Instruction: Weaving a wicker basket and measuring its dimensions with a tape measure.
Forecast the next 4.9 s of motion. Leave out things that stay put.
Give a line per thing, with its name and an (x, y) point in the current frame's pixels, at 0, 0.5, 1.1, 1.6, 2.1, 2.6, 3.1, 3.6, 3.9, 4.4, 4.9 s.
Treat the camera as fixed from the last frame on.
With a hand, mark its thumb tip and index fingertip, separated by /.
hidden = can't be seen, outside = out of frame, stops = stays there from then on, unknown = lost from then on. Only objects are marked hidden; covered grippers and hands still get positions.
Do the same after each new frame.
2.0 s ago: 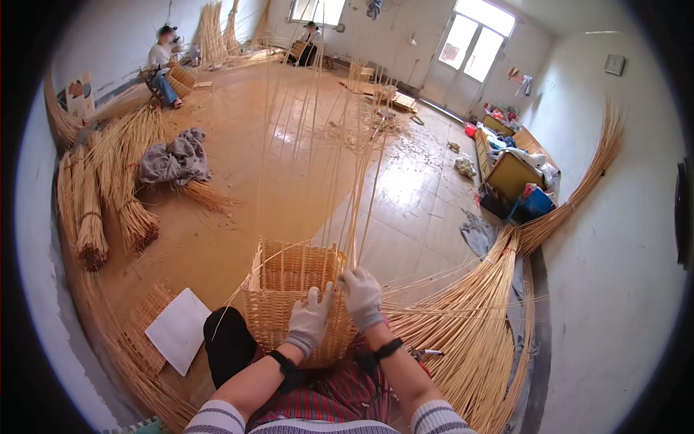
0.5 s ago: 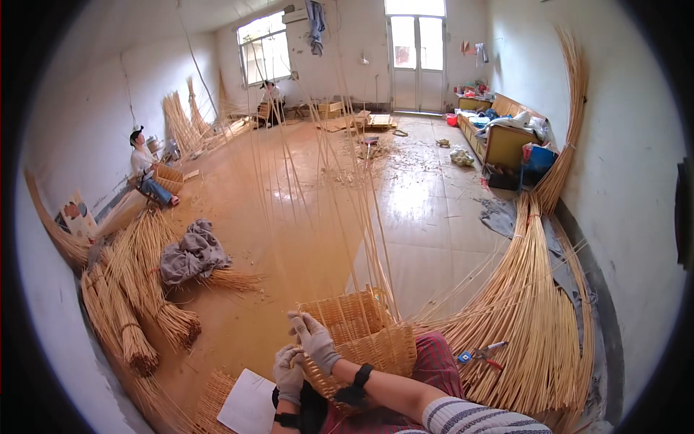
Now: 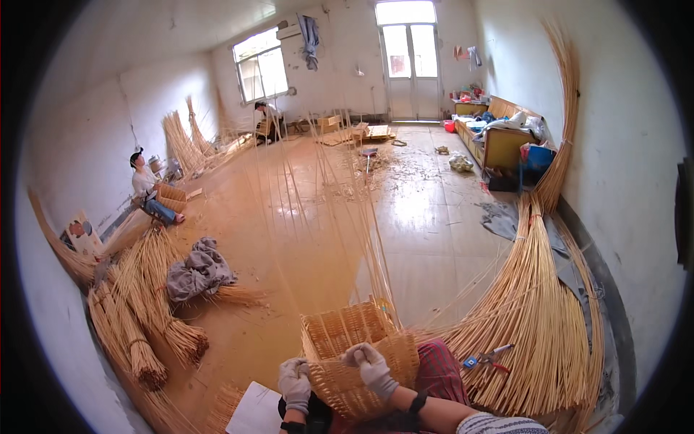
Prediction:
square wicker basket: (358, 358) (359, 357) (346, 361) (348, 361) (337, 361) (344, 363) (348, 360) (337, 360) stops
left hand: (305, 368)/(304, 364) (337, 380)/(323, 353) (370, 367)/(361, 342) (324, 377)/(319, 371) (319, 368)/(308, 362) (315, 359)/(314, 361) (322, 365)/(308, 364) (335, 368)/(317, 358) (317, 366)/(304, 358) (327, 365)/(314, 359) (328, 357)/(310, 360)
right hand: (358, 348)/(351, 350) (327, 332)/(324, 320) (369, 324)/(362, 309) (352, 387)/(343, 381) (332, 398)/(322, 392) (309, 327)/(306, 320) (360, 350)/(355, 342) (329, 360)/(325, 354) (310, 379)/(300, 374) (348, 362)/(346, 357) (330, 350)/(324, 337)

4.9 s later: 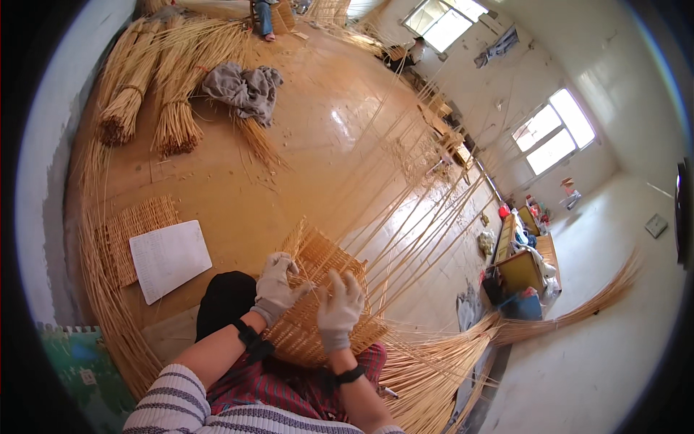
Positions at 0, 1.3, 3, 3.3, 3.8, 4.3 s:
left hand: (311, 284)/(292, 271) (303, 290)/(294, 271) (296, 275)/(291, 270) (291, 278)/(287, 268) (278, 283)/(278, 258) (293, 230)/(307, 221)
right hand: (327, 285)/(338, 272) (258, 294)/(254, 278) (322, 260)/(327, 247) (320, 306)/(327, 287) (330, 430)/(319, 415) outside/(314, 420)

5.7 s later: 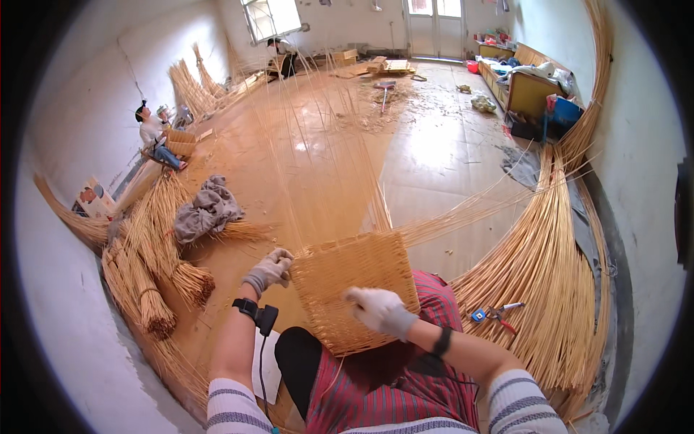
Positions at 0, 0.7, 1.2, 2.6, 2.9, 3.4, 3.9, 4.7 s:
small blue tape measure: (478, 315) (478, 315) (477, 315) (464, 316) (412, 342) (391, 347) (372, 347) (392, 352)
red-handled pruning shears: (501, 320) (501, 320) (501, 320) (501, 320) (501, 320) (497, 320) (493, 320) (487, 315)
left hand: (290, 261)/(290, 260) (292, 263)/(292, 262) (277, 252)/(278, 252) (379, 353)/(373, 321) (385, 342)/(375, 316) (399, 350)/(391, 335) (365, 324)/(374, 325) (384, 333)/(386, 330)
right hand: (349, 308)/(349, 298) (307, 257)/(310, 250) (478, 303)/(477, 298) (468, 311)/(469, 307) (409, 338)/(416, 331) (456, 302)/(457, 306) (496, 329)/(501, 318) (483, 332)/(480, 321)

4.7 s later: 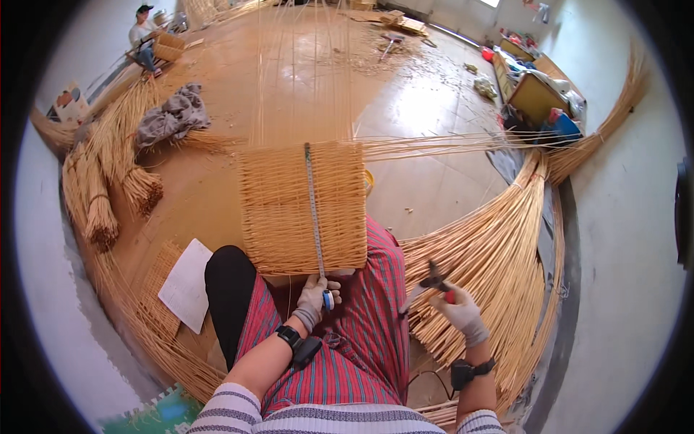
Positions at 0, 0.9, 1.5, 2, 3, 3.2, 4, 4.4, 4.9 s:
square wicker basket: (304, 208) (305, 208) (304, 195) (302, 192) (305, 202) (303, 220) (272, 237) (267, 233) (261, 235)
small blue tape measure: (327, 299) (310, 298) (309, 288) (289, 284) (297, 294) hidden hidden hidden hidden
red-handled pruning shears: (439, 284) (363, 217) (361, 193) (359, 198) (362, 211) (365, 238) (263, 222) (246, 222) (248, 220)
left hand: (323, 276)/(326, 273) (305, 273)/(314, 279) (307, 263)/(312, 261) (283, 261)/(293, 264) (296, 269)/(299, 273) (278, 245)/(278, 246) (261, 241)/(242, 227) (259, 240)/(242, 224) (262, 242)/(249, 224)
right hand: (431, 302)/(430, 289) (343, 236)/(354, 227) (346, 213)/(357, 212) (345, 218)/(353, 213) (345, 229)/(358, 221) (350, 254)/(362, 237) (280, 245)/(286, 206) (252, 238)/(280, 220) (263, 237)/(279, 208)

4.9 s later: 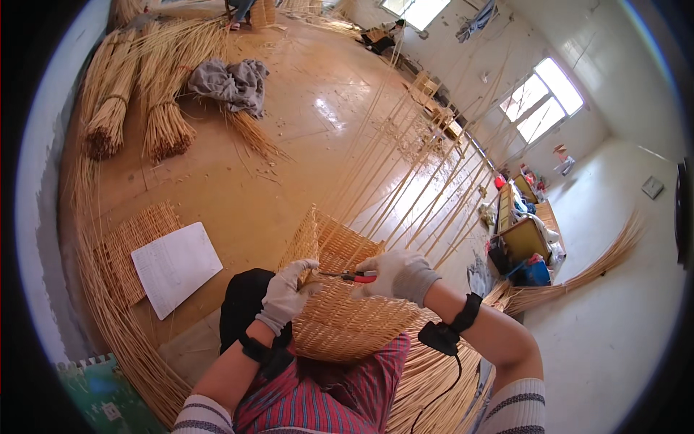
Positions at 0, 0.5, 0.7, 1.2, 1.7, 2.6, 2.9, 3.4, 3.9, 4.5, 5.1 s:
square wicker basket: (345, 291) (345, 290) (346, 290) (343, 292) (342, 291) (341, 288) (348, 289) (344, 291) (350, 294) (353, 295) (356, 301)
red-handled pruning shears: (351, 277) (352, 279) (351, 280) (337, 260) (332, 258) (350, 303) (336, 297) (379, 290) (368, 289) (385, 288) (395, 288)
right hand: (357, 297)/(365, 273) (356, 299)/(363, 270) (359, 304)/(365, 276) (353, 256)/(350, 245) (352, 255)/(345, 239) (347, 325)/(370, 290) (329, 317)/(358, 288) (360, 310)/(384, 284) (374, 311)/(381, 285) (391, 308)/(401, 285) (414, 307)/(419, 285)

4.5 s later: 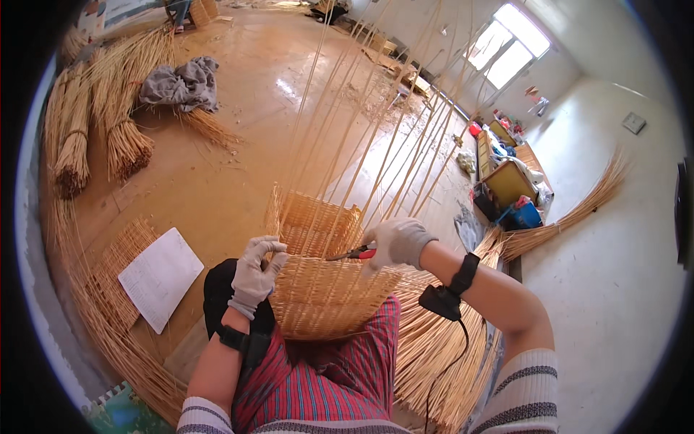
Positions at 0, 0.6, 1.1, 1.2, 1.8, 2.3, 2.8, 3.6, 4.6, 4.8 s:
red-handled pruning shears: (356, 254) (365, 251) (350, 252) (344, 254) (377, 261) (387, 262) (389, 261) (399, 262) (404, 261) (428, 259)
left hand: (284, 256)/(283, 251) (282, 256)/(279, 247) (305, 273)/(305, 253) (304, 272)/(304, 254) (303, 244)/(301, 241) (214, 238)/(212, 237) (302, 271)/(304, 263) (357, 290)/(365, 266) (377, 273)/(380, 259) (377, 272)/(383, 266)
right hand: (365, 273)/(373, 247) (389, 269)/(391, 244) (365, 270)/(373, 245) (360, 270)/(369, 248) (390, 278)/(400, 257) (400, 280)/(403, 254) (404, 278)/(411, 259) (418, 257)/(419, 252) (424, 249)/(421, 245) (443, 248)/(439, 245)

